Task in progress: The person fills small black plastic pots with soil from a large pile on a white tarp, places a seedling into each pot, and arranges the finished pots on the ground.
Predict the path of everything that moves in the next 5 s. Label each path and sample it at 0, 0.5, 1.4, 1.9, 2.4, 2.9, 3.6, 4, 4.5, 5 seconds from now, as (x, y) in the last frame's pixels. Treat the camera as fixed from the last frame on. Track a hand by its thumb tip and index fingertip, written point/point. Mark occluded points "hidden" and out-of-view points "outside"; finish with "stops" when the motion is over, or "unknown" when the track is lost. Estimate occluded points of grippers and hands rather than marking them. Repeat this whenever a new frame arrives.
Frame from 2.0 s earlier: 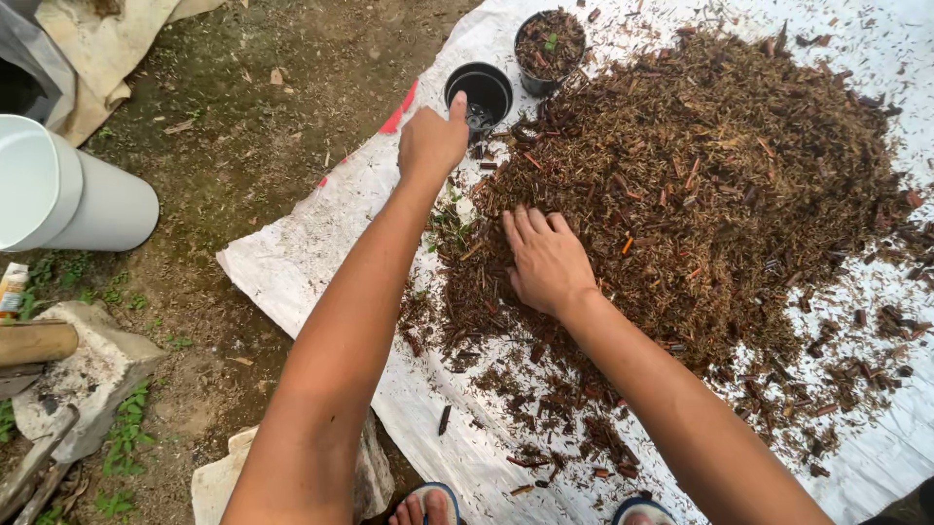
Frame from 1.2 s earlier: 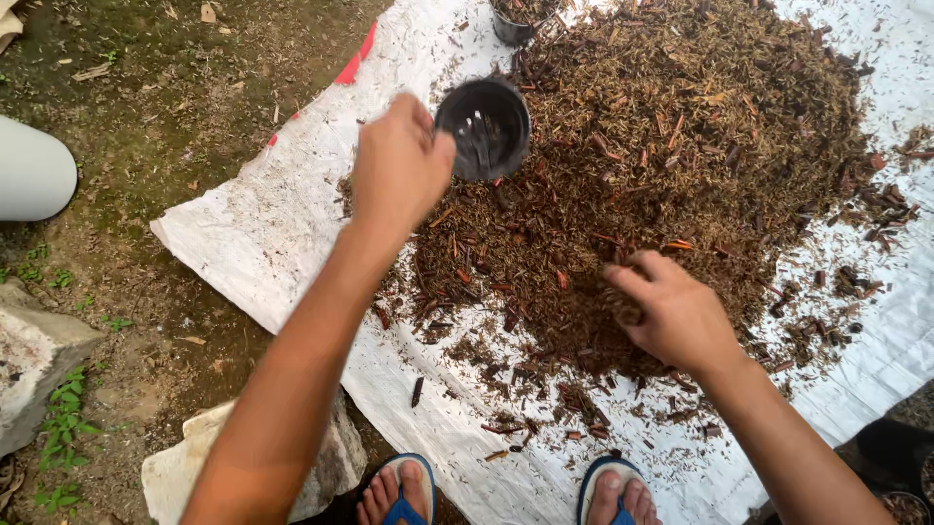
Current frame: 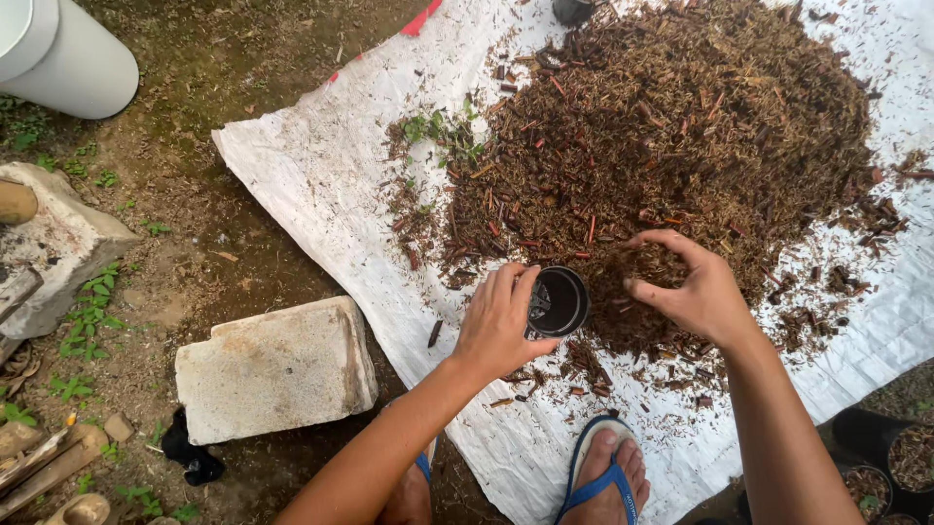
small black plastic pot: (555, 302) (555, 305) (544, 303) (533, 303) stops
left hand: (555, 339)/(532, 267) (557, 344)/(535, 270) (550, 342)/(522, 269) (541, 345)/(505, 272) (537, 336)/(507, 262) (548, 344)/(516, 271) (737, 301)/(753, 235) (720, 215)/(721, 218) (502, 198)/(493, 199) (482, 152)/(473, 147)
right hand: (624, 289)/(630, 245) (568, 309)/(572, 281) (576, 339)/(547, 306) (616, 287)/(612, 260) (586, 301)/(561, 271) (568, 335)/(543, 293) (771, 262)/(718, 228) (691, 250)/(726, 225) (660, 293)/(663, 292) (655, 304)/(659, 294)

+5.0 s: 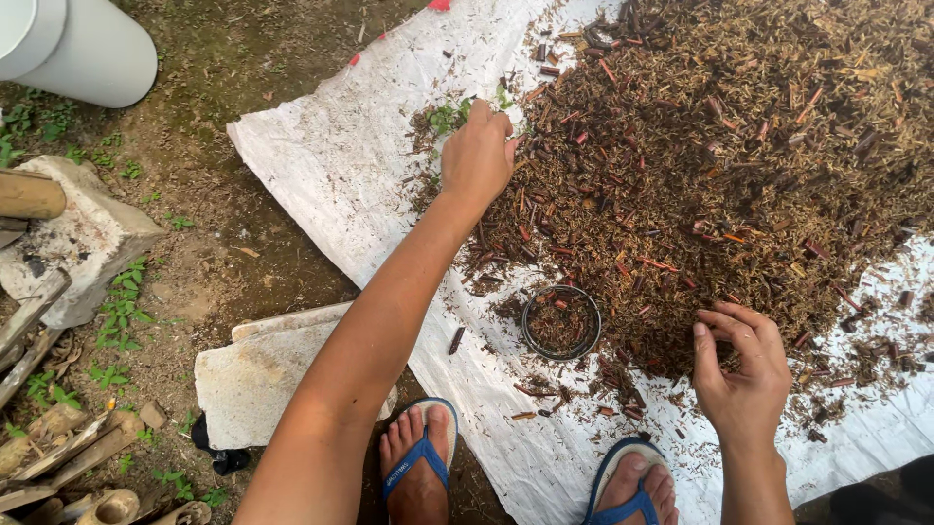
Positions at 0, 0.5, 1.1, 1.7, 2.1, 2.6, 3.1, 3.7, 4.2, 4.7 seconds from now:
small green seedling: (502, 96) (500, 92) (561, 222) (566, 316) (559, 313) (562, 309) (564, 313) (561, 319) (563, 327) (561, 334)
left hand: (514, 143)/(505, 137) (528, 131)/(513, 135) (547, 216)/(545, 217) (555, 306)/(551, 310) (550, 302)/(550, 305) (551, 301)/(552, 303) (553, 300)/(555, 304) (555, 303)/(554, 306) (555, 313)/(553, 321) (558, 322)/(556, 327)
right hand: (702, 326)/(707, 315) (696, 328)/(700, 314) (675, 314)/(682, 298) (624, 334)/(637, 279) (635, 347)/(638, 287) (666, 335)/(670, 307) (578, 367)/(594, 321) (623, 371)/(629, 307) (641, 329)/(646, 297) (590, 313)/(573, 278)

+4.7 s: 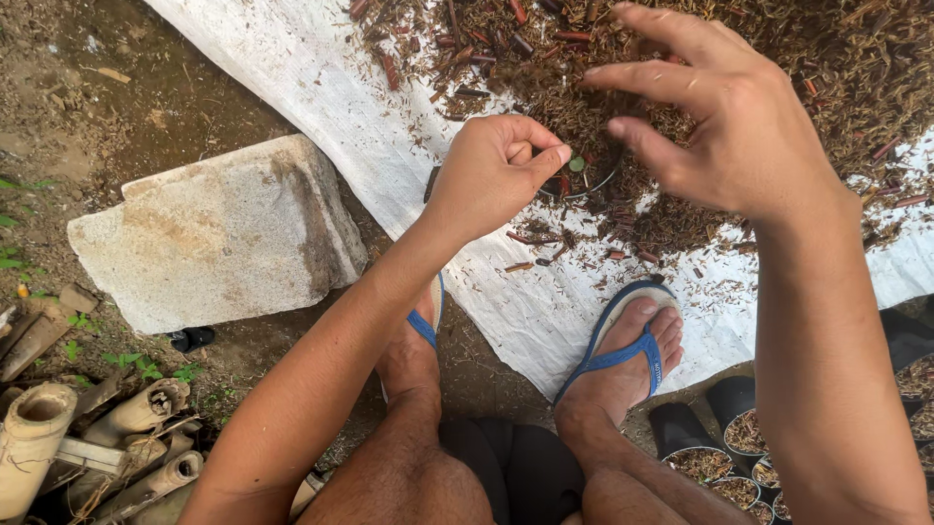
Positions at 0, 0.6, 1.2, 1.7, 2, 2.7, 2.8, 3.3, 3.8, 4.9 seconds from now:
small green seedling: (576, 163) (573, 149) (574, 145) (599, 166) (599, 166) (599, 177) (601, 172) (595, 160) (589, 165) (596, 171)
left hand: (565, 153)/(560, 161) (558, 140)/(556, 147) (550, 126)/(543, 131) (519, 130)/(515, 87) (547, 188)/(523, 140) (586, 193)/(639, 102) (587, 190)/(632, 105) (586, 176)/(615, 88) (595, 189)/(622, 90) (574, 182)/(617, 87)
right hand: (616, 131)/(596, 74) (628, 119)/(621, 89) (637, 150)/(660, 119) (675, 202)/(757, 150) (668, 203)/(705, 160) (676, 226)/(691, 175) (686, 220)/(702, 174) (612, 226)/(651, 161) (611, 242)/(607, 205) (622, 234)/(609, 206)

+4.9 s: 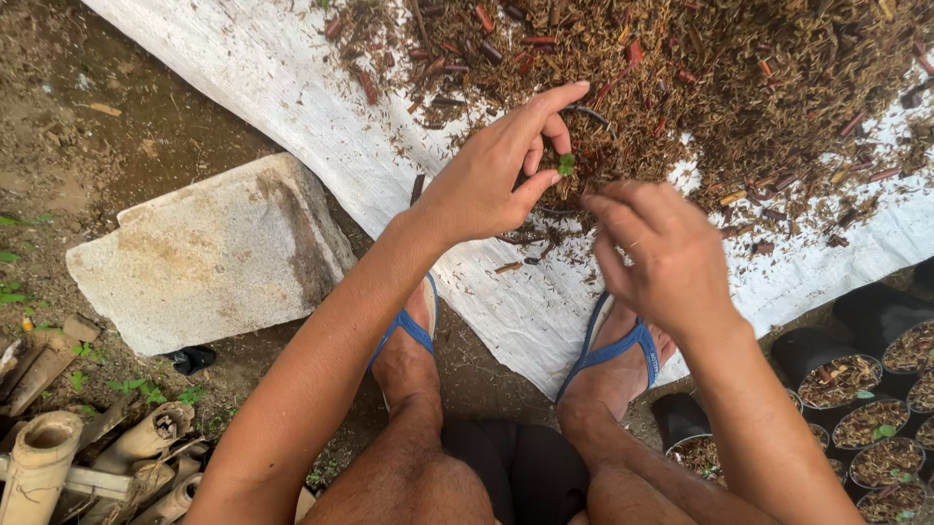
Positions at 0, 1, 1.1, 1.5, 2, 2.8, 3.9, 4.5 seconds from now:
left hand: (553, 180)/(584, 85) (554, 178)/(585, 97) (555, 180)/(583, 96) (521, 173)/(516, 112) (522, 109)/(538, 62) (518, 130)/(538, 92) (530, 190)/(503, 121) (506, 125)/(526, 63)
right hand: (603, 226)/(587, 200) (607, 161)/(602, 134) (610, 167)/(607, 138) (625, 192)/(630, 175) (649, 199)/(651, 152) (600, 153)/(616, 108) (612, 203)/(595, 175) (624, 173)/(629, 140)

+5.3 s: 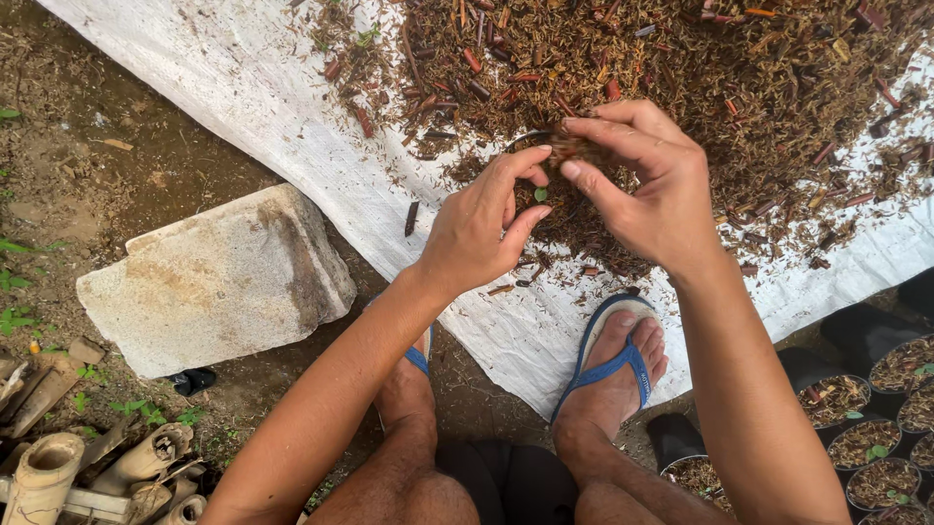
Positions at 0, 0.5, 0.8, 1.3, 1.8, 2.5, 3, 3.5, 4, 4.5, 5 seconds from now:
small green seedling: (541, 193) (541, 193) (541, 193) (541, 193) (541, 193) (541, 193) (541, 193) (541, 193) (541, 193) (531, 196) (570, 167)
left hand: (545, 214)/(542, 147) (541, 210)/(530, 145) (538, 205)/(528, 149) (511, 176)/(520, 138) (510, 168)/(523, 133) (515, 204)/(490, 142) (535, 210)/(486, 146) (511, 203)/(485, 147) (498, 159)/(504, 132) (501, 156)/(503, 135) (502, 154)/(505, 141)
right hand: (573, 172)/(575, 129) (569, 173)/(568, 150) (556, 164)/(540, 135) (572, 178)/(556, 145) (567, 158)/(559, 132) (572, 247)/(551, 215) (588, 230)/(568, 197) (602, 198)/(595, 156) (582, 159)/(569, 134) (569, 152)/(559, 123) (609, 147)/(598, 119)

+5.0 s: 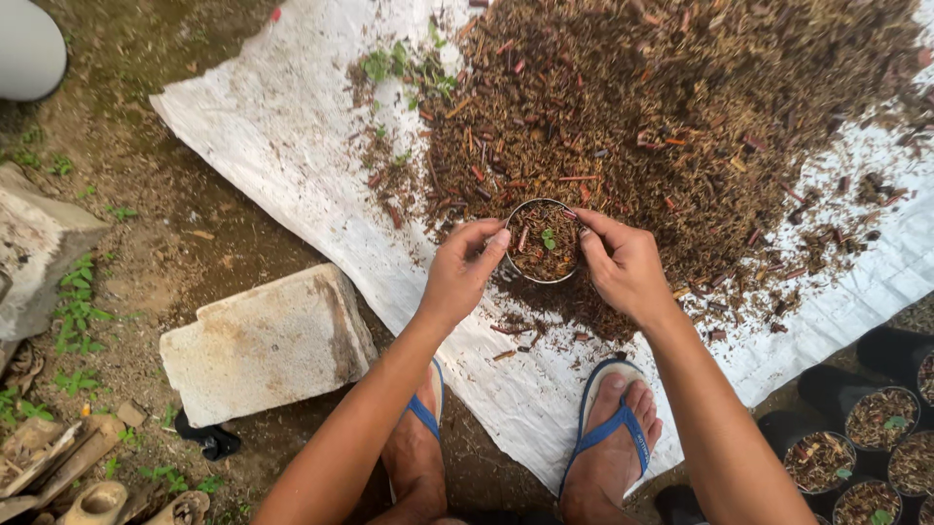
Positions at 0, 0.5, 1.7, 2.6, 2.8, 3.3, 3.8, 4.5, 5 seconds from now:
small black plastic pot: (544, 242) (570, 195) (581, 221) (552, 227) (526, 250) (676, 324) outside outside outside
small green seedling: (549, 239) (572, 188) (604, 215) (563, 230) (537, 253) (697, 337) outside outside outside
left hand: (502, 236)/(505, 227) (523, 216)/(534, 192) (517, 217)/(555, 175) (530, 254)/(523, 210) (494, 268)/(492, 227) (458, 244)/(461, 227) (471, 230)/(483, 199) (467, 267)/(466, 234) (464, 269)/(474, 250)
right hand: (586, 231)/(576, 210) (706, 159)/(626, 117) (634, 236)/(587, 216) (617, 250)/(619, 228) (600, 274)/(592, 286) (720, 370)/(692, 380) outside outside outside

